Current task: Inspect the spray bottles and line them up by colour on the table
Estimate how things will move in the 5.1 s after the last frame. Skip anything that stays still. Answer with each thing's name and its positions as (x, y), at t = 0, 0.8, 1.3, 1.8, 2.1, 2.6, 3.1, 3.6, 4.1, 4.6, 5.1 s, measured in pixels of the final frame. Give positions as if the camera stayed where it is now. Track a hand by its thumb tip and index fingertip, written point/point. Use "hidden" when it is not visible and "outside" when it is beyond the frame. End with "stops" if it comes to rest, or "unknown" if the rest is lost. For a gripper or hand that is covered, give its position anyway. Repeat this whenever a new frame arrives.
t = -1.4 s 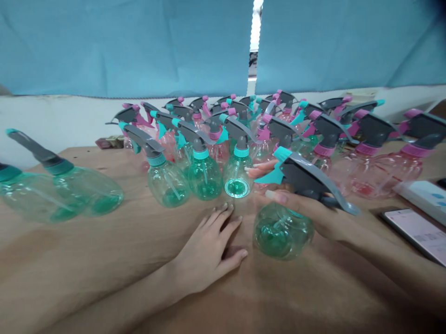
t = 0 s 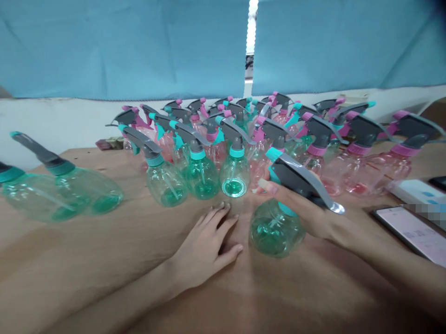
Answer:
green spray bottle with grey and teal trigger: (280, 215) (277, 219) (201, 240) (125, 232) (117, 213) (121, 197) (125, 190) (125, 183) stops
green spray bottle with grey and teal trigger: (163, 175) (163, 175) (163, 175) (163, 175) (163, 175) (163, 175) (163, 175) (163, 175) (159, 185) (165, 225) (233, 242)
left hand: (241, 248)/(238, 219) (267, 274)/(255, 221) (218, 279)/(192, 225) (141, 254)/(104, 214) (142, 235)/(107, 200) (101, 236)/(88, 218) (100, 235)/(91, 221) (101, 238)/(94, 222) (103, 239)/(101, 226) (164, 263)/(148, 221) (249, 300)/(228, 226)
right hand: (261, 193)/(264, 195) (259, 196)/(249, 172) (129, 247)/(144, 220) (36, 255)/(73, 221) (76, 194)/(95, 192) (91, 171)/(107, 171) (99, 161)/(111, 158) (117, 150)/(136, 141) (134, 153)/(153, 150) (116, 196)/(155, 203) (242, 296)/(215, 204)

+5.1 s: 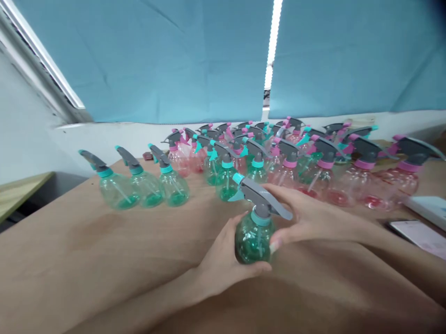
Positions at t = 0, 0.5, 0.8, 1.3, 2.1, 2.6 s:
green spray bottle with grey and teal trigger: (256, 229) (287, 220) (294, 207) (297, 207) stops
left hand: (270, 270)/(252, 216) (298, 260)/(278, 208) (273, 247)/(265, 211) (269, 243)/(266, 215) stops
right hand: (268, 246)/(246, 193) (274, 196)/(267, 187) (278, 190)/(270, 178) (280, 189)/(282, 187) (281, 191)/(271, 176) (281, 194)/(274, 179)

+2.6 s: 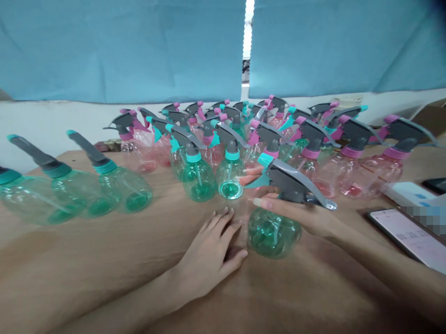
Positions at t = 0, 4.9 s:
green spray bottle with grey and teal trigger: (277, 219) (272, 232)
right hand: (255, 205)/(248, 182) (257, 215)/(250, 202)

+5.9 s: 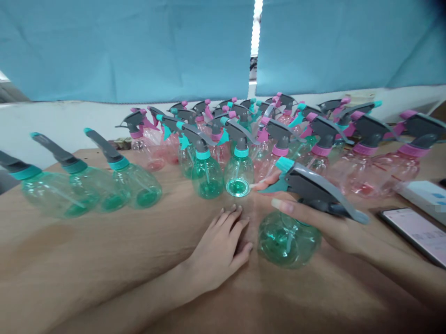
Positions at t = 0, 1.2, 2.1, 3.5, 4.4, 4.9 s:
green spray bottle with grey and teal trigger: (292, 226) (292, 224) (291, 224) (292, 226) (226, 242) (142, 228)
left hand: (249, 245)/(249, 220) (249, 245)/(251, 217) (250, 245)/(252, 218) (249, 244)/(251, 218) (233, 284)/(211, 219) (154, 241)/(128, 204)
right hand: (273, 202)/(259, 198) (278, 198)/(262, 183) (274, 199)/(261, 189) (283, 197)/(274, 193) (192, 221)/(191, 196) (94, 231)/(105, 211)

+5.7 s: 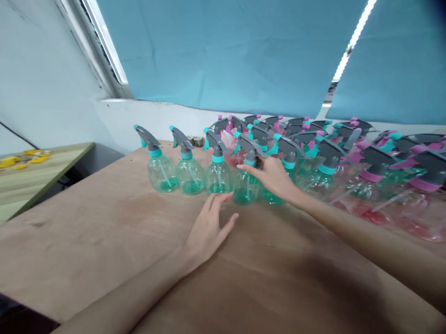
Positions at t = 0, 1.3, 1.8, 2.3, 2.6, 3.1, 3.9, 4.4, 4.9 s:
green spray bottle with grey and teal trigger: (285, 172) (285, 172) (281, 176) (292, 194) (333, 242) outside outside outside (441, 239)
left hand: (233, 213)/(234, 196) (242, 222)/(245, 211) (252, 230)/(257, 218) (282, 234)/(267, 203) (339, 276)/(312, 215) outside/(420, 245) (337, 269)/(336, 219) (338, 269)/(329, 226) (339, 268)/(333, 230)
right hand: (239, 165)/(251, 171) (302, 175)/(300, 169) (277, 170)/(286, 163) (288, 190)/(296, 185) (349, 244)/(348, 239) outside/(431, 224) (422, 206)/(406, 205) outside (427, 203)/(409, 212)

